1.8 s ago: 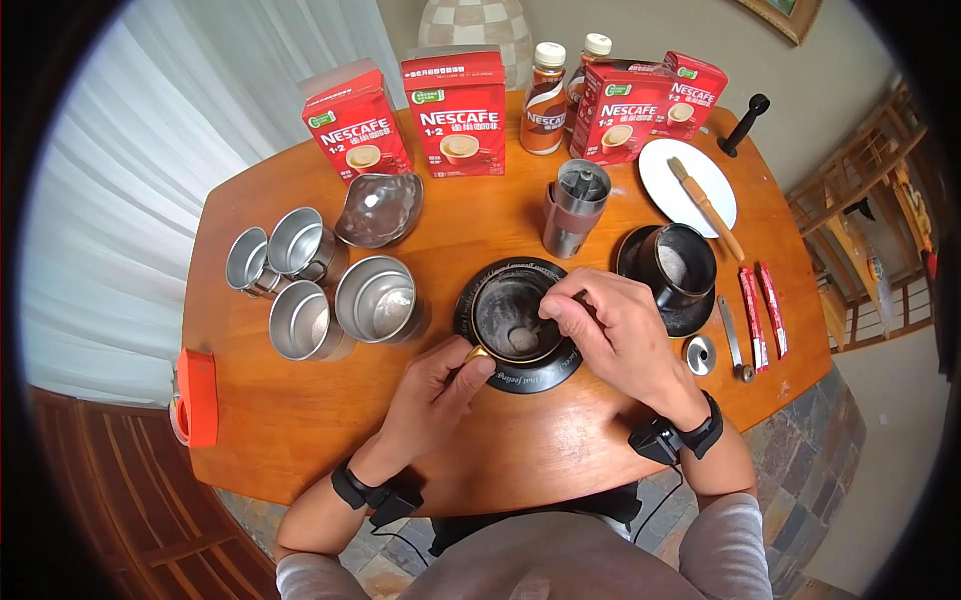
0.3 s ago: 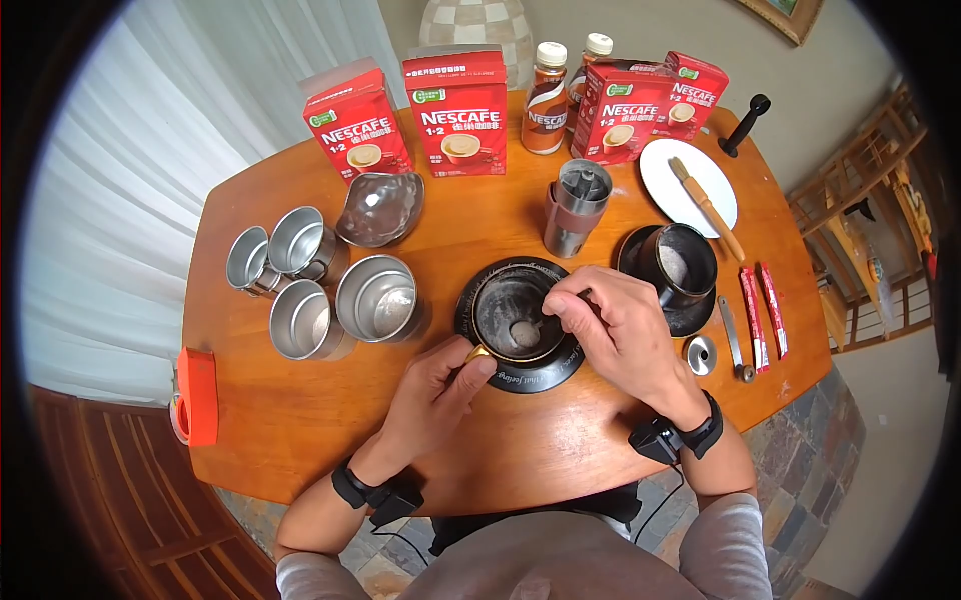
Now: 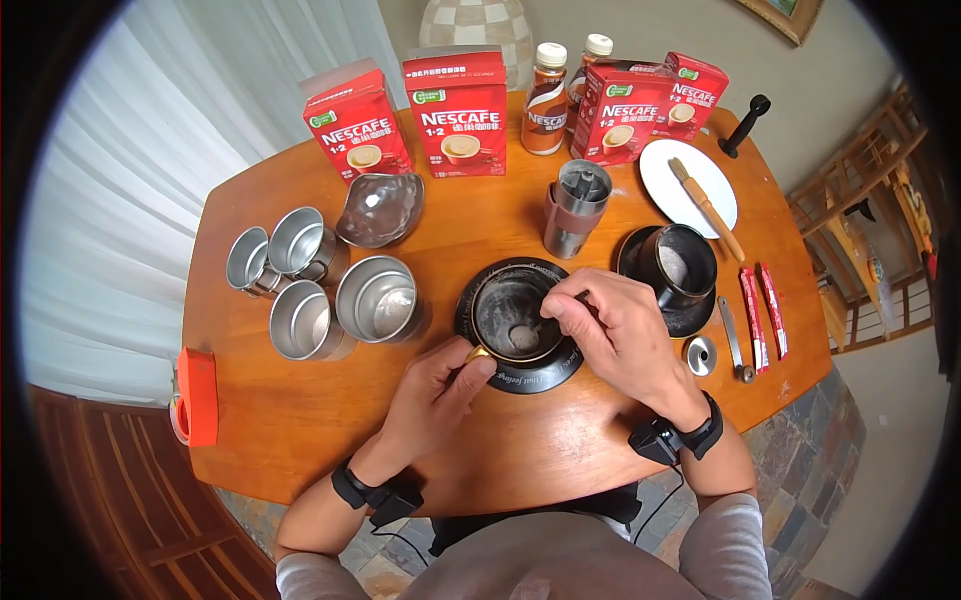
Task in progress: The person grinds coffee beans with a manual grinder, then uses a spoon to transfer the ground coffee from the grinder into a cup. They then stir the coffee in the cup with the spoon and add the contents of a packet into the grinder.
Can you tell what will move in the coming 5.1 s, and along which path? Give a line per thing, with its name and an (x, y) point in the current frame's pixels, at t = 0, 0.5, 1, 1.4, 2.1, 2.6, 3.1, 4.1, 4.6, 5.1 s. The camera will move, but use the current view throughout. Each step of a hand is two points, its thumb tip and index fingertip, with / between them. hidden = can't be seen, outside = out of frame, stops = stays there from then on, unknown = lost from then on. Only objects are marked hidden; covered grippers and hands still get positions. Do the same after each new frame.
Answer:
gold spoon with black handle: (541, 324) (540, 326) (540, 326) (540, 326) (541, 326) (540, 326) (538, 325) (525, 327) (539, 319) (527, 339)
right hand: (547, 305)/(556, 306) (546, 307)/(555, 305) (546, 306)/(555, 304) (545, 306)/(554, 304) (544, 307)/(553, 305) (544, 306)/(553, 304) (548, 308)/(556, 305) (542, 324)/(545, 314) (544, 319)/(545, 308) (538, 339)/(541, 327)

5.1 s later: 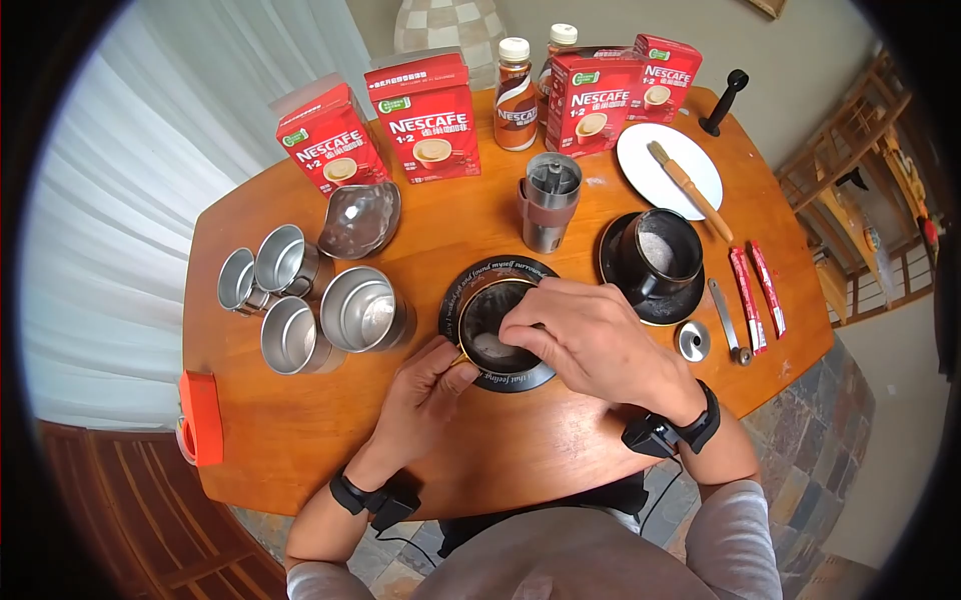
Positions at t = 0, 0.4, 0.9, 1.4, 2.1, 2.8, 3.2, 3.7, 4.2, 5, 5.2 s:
gold spoon with black handle: (503, 339) (511, 331) (513, 337) (516, 331) (517, 327) (517, 328) (523, 334) (518, 323) (524, 311) (514, 316) (495, 324)
right hand: (514, 338)/(517, 325) (518, 329)/(524, 322) (519, 326)/(527, 319) (520, 323)/(534, 315) (522, 320)/(539, 312) (519, 328)/(536, 319) (519, 326)/(536, 315) (519, 328)/(535, 318) (530, 313)/(543, 304) (527, 323)/(532, 312) (517, 339)/(513, 329)

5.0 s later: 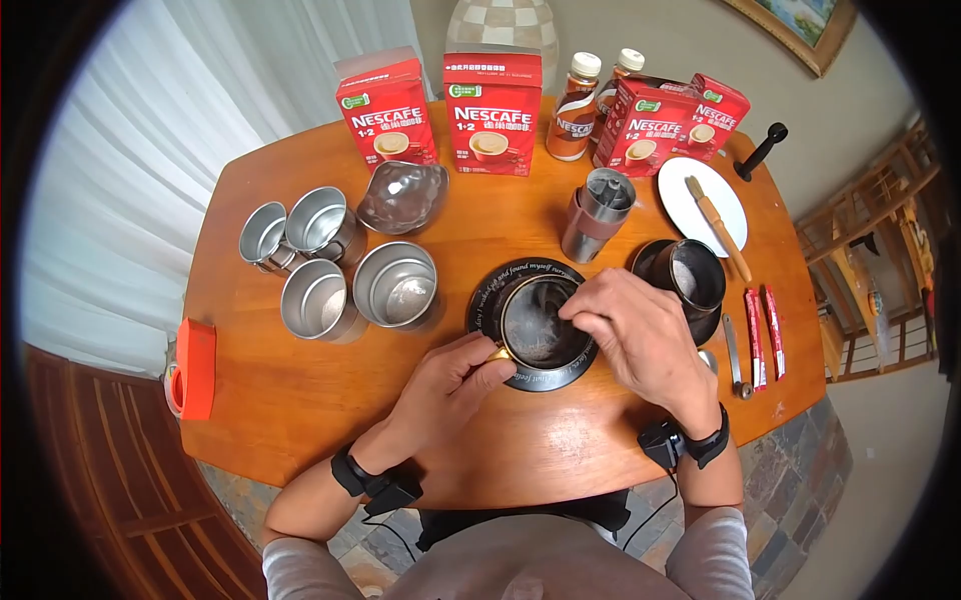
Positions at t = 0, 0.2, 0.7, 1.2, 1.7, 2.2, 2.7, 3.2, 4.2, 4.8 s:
right hand: (571, 324)/(578, 314) (559, 338)/(559, 327) (568, 324)/(577, 319) (568, 320)/(578, 316) (562, 323)/(577, 320) (568, 317)/(577, 312) (572, 311)/(580, 305) (567, 315)/(578, 311) (564, 317)/(579, 317) (565, 321)/(584, 320)

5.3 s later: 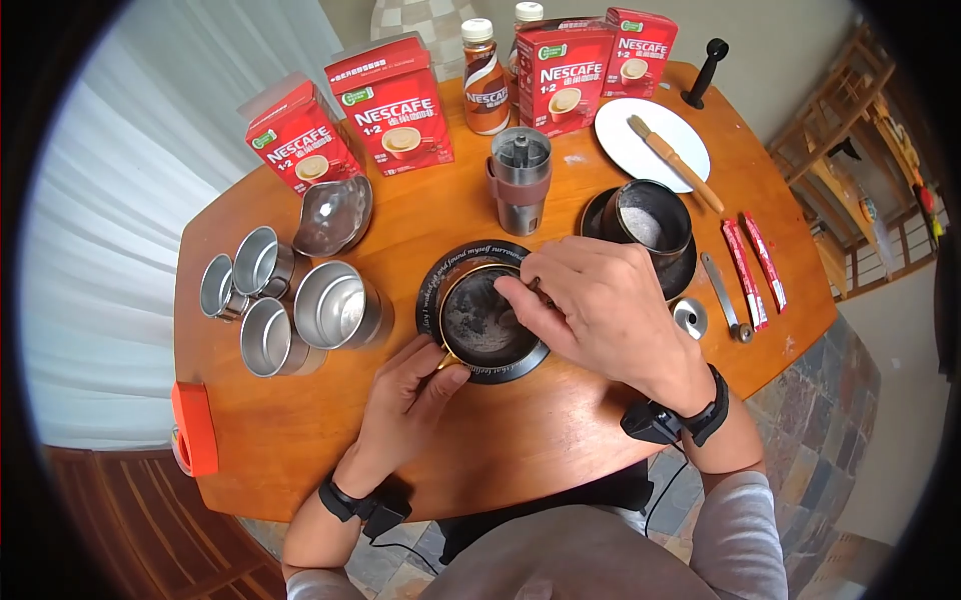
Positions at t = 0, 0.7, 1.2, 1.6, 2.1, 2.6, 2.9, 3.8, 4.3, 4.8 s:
black cup with gold handle: (486, 313) (485, 313) (485, 310) (480, 303) (482, 300) (474, 302) (470, 306) (460, 312) stops
gold spoon with black handle: (508, 303) (506, 304) (504, 294) (514, 269) (525, 248) (366, 224) (352, 252) (352, 254) (349, 259) (356, 252)
left hand: (466, 370)/(457, 369) (465, 364)/(459, 370) (462, 364)/(448, 381) (456, 359)/(453, 374) stops
right hand: (508, 289)/(537, 289) (505, 275)/(539, 301) (515, 249)/(536, 292) (529, 220)/(542, 271) (548, 193)/(555, 254) (368, 167)/(402, 227) (334, 213)/(382, 245) (332, 217)/(385, 245) (326, 217)/(378, 240) (333, 216)/(385, 240)

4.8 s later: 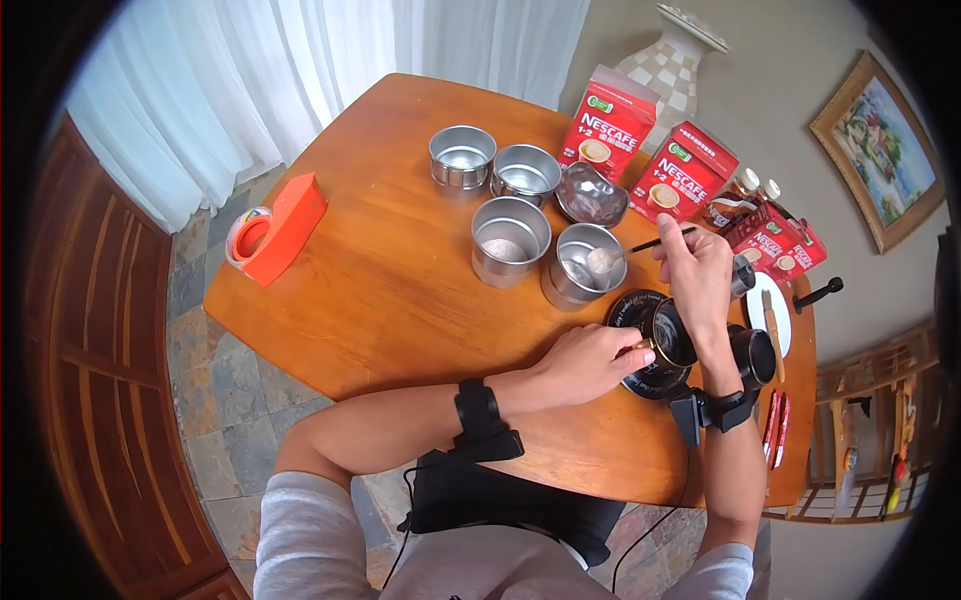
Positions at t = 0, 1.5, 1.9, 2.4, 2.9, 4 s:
black cup with gold handle: (668, 334) (683, 325) (684, 326) (670, 335) (655, 335) (627, 323)
gold spoon with black handle: (641, 246) hidden hidden (722, 263) (682, 327) (687, 334)
left hand: (649, 356)/(619, 360) (644, 351)/(645, 334) (641, 352)/(641, 337) (646, 356)/(619, 363) (644, 357)/(623, 369) (613, 386)/(625, 352)
right hand: (661, 217)/(659, 256) (542, 252)/(562, 250) (558, 246)/(575, 248) (764, 244)/(738, 268) (725, 296)/(720, 313) (732, 307)/(741, 319)

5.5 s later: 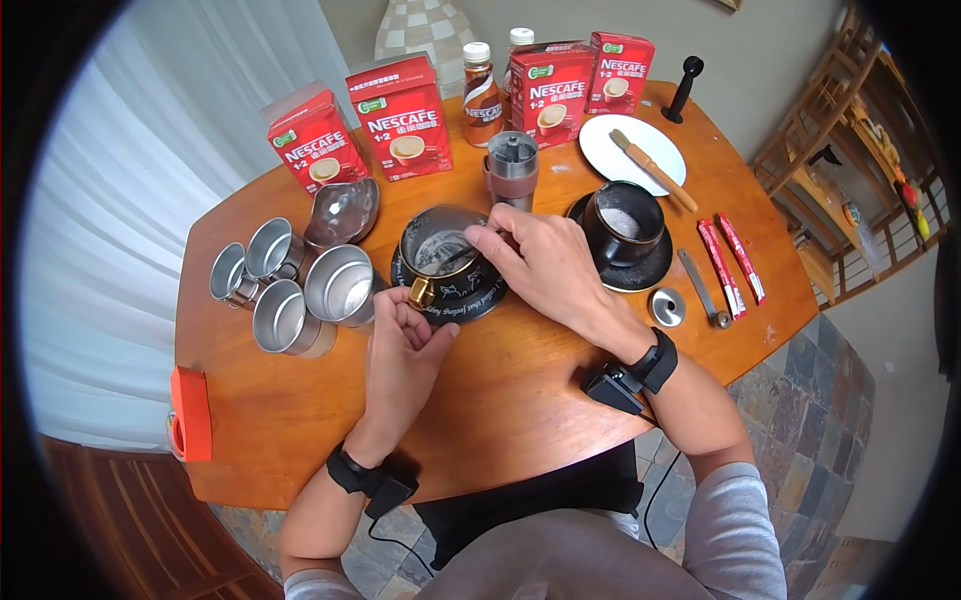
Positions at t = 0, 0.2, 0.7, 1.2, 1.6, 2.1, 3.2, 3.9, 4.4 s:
steel manual coffee grinder with brown band: (510, 171) (510, 171) (510, 171) (510, 171) (510, 171) (510, 171) (530, 276) (485, 341) (480, 341)
left hand: (452, 327)/(418, 298) (452, 328)/(416, 297) (441, 315)/(410, 279) (452, 333)/(433, 303) (455, 333)/(456, 319) (456, 333)/(457, 326) (463, 336)/(459, 331) (493, 375)/(474, 314) (491, 378)/(473, 322)
right hand: (472, 236)/(498, 243) (473, 233)/(501, 246) (467, 238)/(498, 257) (483, 217)/(515, 236) (483, 219)/(514, 234) (529, 145)/(551, 140) (498, 292)/(542, 246) (469, 410)/(446, 312) (460, 399)/(454, 306)

